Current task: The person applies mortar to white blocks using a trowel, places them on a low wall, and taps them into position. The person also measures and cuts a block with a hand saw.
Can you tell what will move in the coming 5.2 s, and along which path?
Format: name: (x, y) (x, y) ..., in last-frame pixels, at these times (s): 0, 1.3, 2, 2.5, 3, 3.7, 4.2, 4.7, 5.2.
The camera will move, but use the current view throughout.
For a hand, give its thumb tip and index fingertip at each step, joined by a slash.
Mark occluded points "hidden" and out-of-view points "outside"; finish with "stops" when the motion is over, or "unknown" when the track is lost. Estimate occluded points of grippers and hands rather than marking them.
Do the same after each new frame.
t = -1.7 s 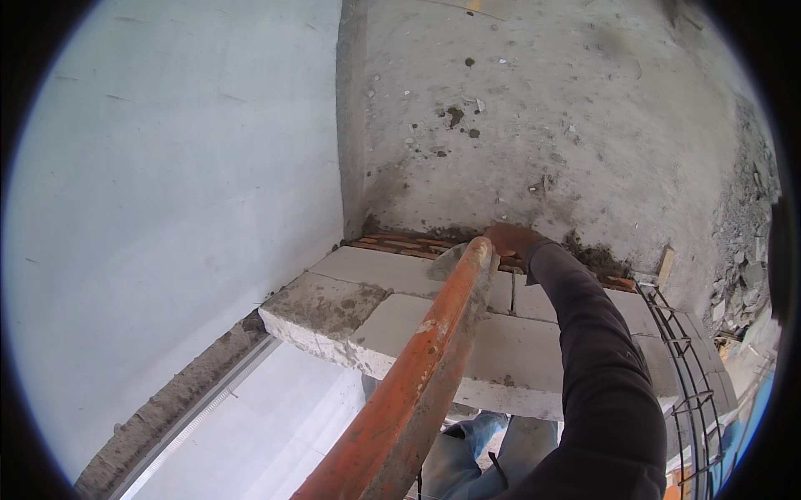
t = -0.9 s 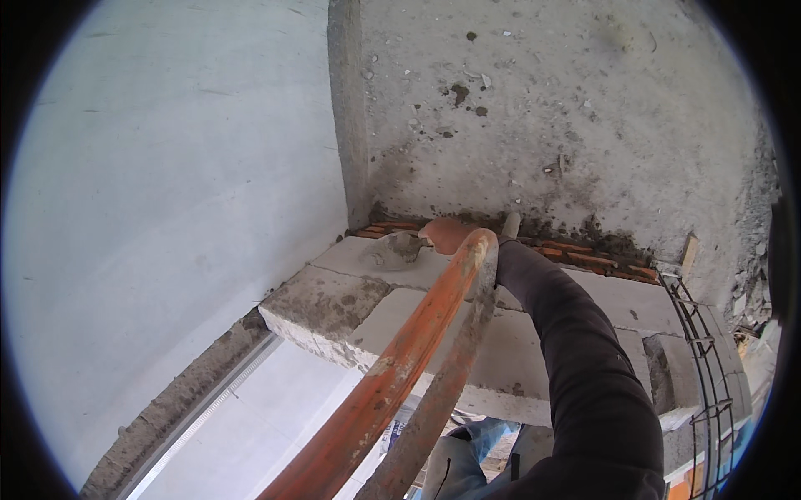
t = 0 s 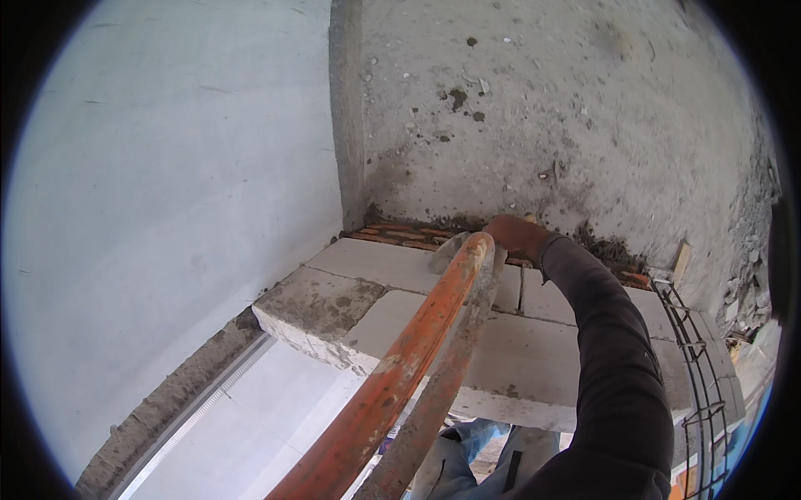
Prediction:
wooden-handled trowel: (451, 251) outside (397, 336) (460, 390) (421, 364) (506, 400) (463, 391) (473, 405) (453, 464)
white mortar bucket: hidden (458, 400) (458, 400) (458, 400) (458, 400) (458, 400) (458, 400) (459, 397) (439, 453)
right hand: (497, 239)/(489, 236) outside (408, 362)/(416, 352) (459, 415)/(468, 406) (434, 380)/(446, 387) (516, 414)/(528, 416) (479, 403)/(479, 396) (489, 412)/(490, 406) (469, 475)/(473, 474)

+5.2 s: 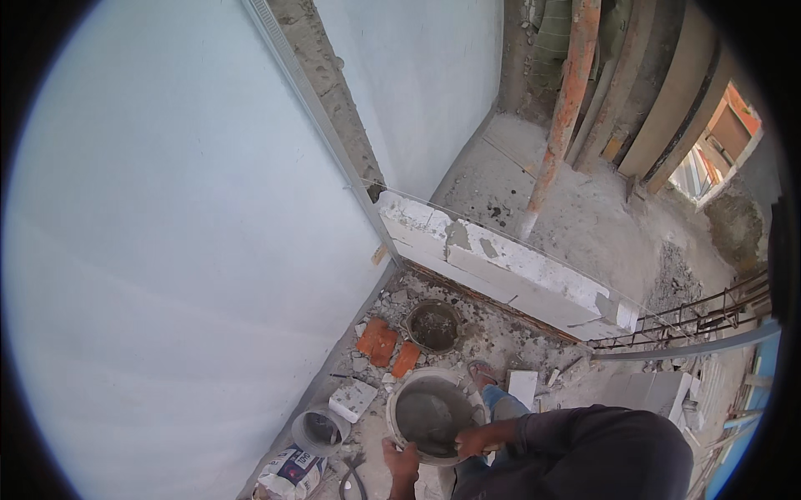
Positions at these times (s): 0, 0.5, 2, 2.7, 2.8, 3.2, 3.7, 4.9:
wooden-handled trowel: (441, 442) (437, 392) (406, 222) (447, 260) (454, 267) (420, 372) (412, 367) (379, 191)
white mortar bucket: (434, 414) (410, 365) (392, 398) (377, 393) (376, 386) (361, 372) (340, 367) (401, 431)
left hand: (412, 445)/(399, 441) (386, 406)/(372, 399) (379, 436)/(372, 439) (367, 441)/(353, 435) (362, 429)/(350, 422) (341, 412)/(338, 408) (329, 413)/(325, 407) (420, 476)/(423, 473)
right hand: (460, 457)/(463, 456) (458, 411)/(461, 414) (411, 228)/(408, 244) (448, 269)/(447, 285) (453, 279)/(454, 295) (450, 385)/(453, 374) (444, 380)/(449, 392) (401, 196)/(399, 195)

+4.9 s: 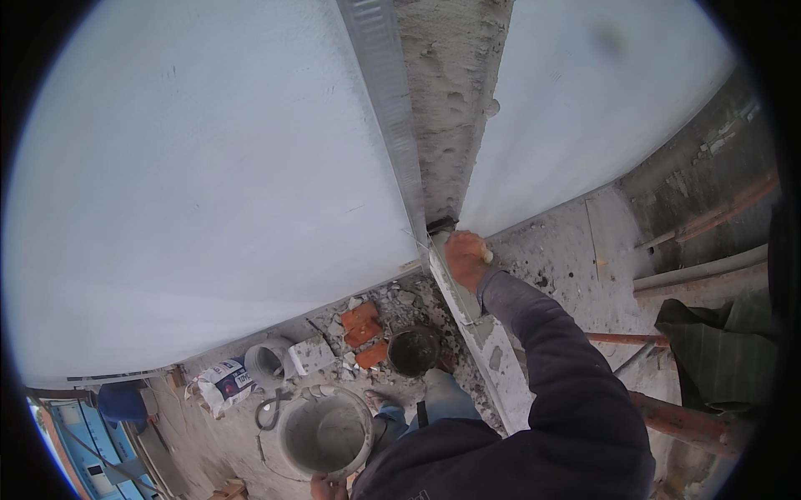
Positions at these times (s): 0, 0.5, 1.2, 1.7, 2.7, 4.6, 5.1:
wooden-handled trowel: (446, 229) (448, 229) (473, 257) (452, 253) (509, 254) (395, 418) (486, 342)
white mortar bucket: (325, 431) (329, 427) (336, 425) (335, 422) (336, 413) (377, 385) (324, 379)
left hand: (317, 472)/(321, 470) (323, 466)/(326, 465) (328, 464)/(331, 466) (325, 465)/(326, 468) (325, 457)/(320, 460) (336, 399)/(332, 385) (289, 398)/(284, 388)
right hand: (462, 252)/(462, 247) (466, 264)/(464, 260) (476, 272)/(480, 285) (453, 259)/(453, 273) (505, 286)/(515, 285) (399, 441)/(396, 446) (466, 367)/(476, 364)

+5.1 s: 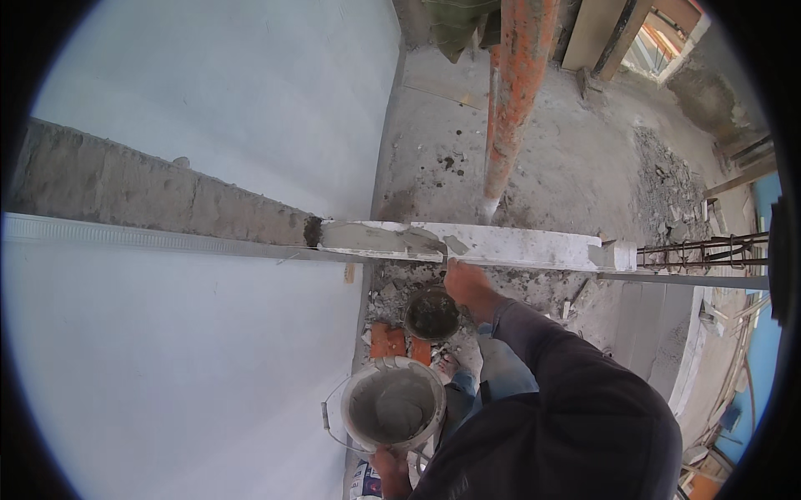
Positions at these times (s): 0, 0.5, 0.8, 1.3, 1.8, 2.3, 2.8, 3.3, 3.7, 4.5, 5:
wooden-handled trowel: (438, 246) (446, 265) (398, 260) (506, 265) (457, 391) (470, 401) (518, 263) (515, 276) (382, 262) (514, 271) (489, 305)
white mortar bucket: (393, 405) (380, 428) (382, 433) (385, 426) (422, 394) (461, 370) (414, 388) (388, 425) (399, 421) (388, 413) (411, 415)
left hand: (386, 444)/(379, 442) (391, 462)/(379, 457) (384, 461)/(373, 458) (371, 450)/(361, 449) (398, 428)/(388, 422) (430, 400)/(419, 388) (392, 425)/(380, 422) (376, 452)/(368, 451) (393, 456)/(384, 454) (389, 447)/(380, 439) (399, 449)/(392, 446)
right hand: (451, 278)/(455, 267) (440, 296)/(449, 289) (412, 288)/(417, 280) (506, 294)/(512, 283) (480, 412)/(484, 403) (488, 419)/(489, 422) (519, 286)/(525, 277) (507, 290)/(502, 301) (369, 270)/(366, 280) (502, 293)/(500, 305) (488, 322)/(488, 333)

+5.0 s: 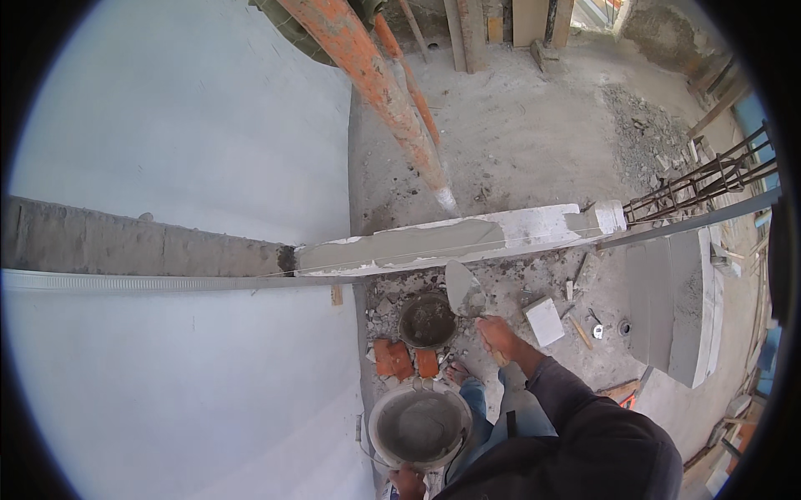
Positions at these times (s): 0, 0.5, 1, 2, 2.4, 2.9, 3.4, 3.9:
wooden-handled trowel: (472, 301) (369, 286) (343, 300) (481, 383) (572, 415) (657, 391) (665, 403) (658, 357)
white mortar bucket: (419, 426) (412, 432) (400, 445) (451, 391) (576, 374) (609, 343) (565, 331) (536, 341)
left hand: (410, 462)/(404, 460) (416, 476)/(407, 471) (408, 473)/(402, 465) (424, 424)/(412, 409) (544, 405)/(540, 391) (600, 359)/(594, 349) (554, 364)/(558, 348) (532, 361)/(527, 358)
right hand: (474, 318)/(477, 330) (367, 305)/(375, 312) (343, 311)/(352, 318) (492, 407)/(495, 399) (577, 438)/(573, 437) (650, 414)/(646, 416) (657, 405)/(657, 402) (655, 354)/(654, 357)

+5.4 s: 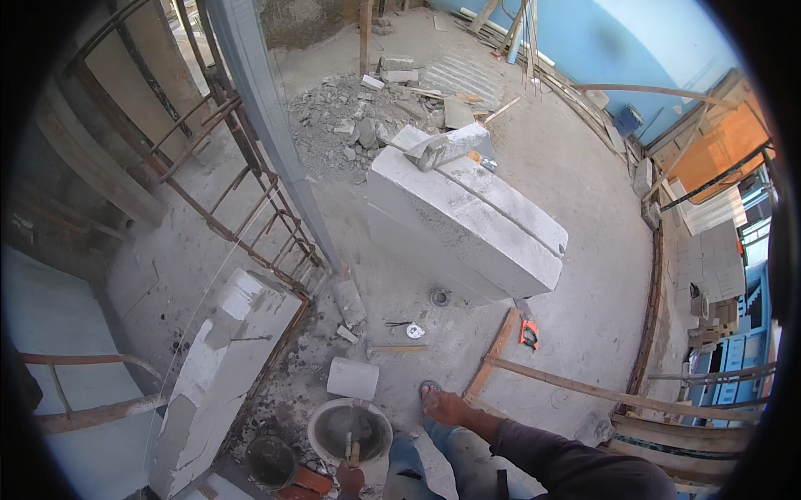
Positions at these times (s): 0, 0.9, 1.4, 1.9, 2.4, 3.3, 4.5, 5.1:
wooden-handled trowel: (352, 437) (348, 456) stops
white mortar bucket: (349, 432) (336, 449) stops
large white block: (461, 225) (450, 214) (527, 260) (510, 367) outside hidden (111, 443) (152, 450)
left hand: (357, 466)/(354, 466) (459, 459)/(447, 461) (461, 439)/(444, 438) (503, 423)/(461, 411) outside unknown
right hand: (425, 411)/(428, 401) (494, 267)/(505, 219) (568, 266)/(549, 210) (561, 332)/(512, 339) outside unknown

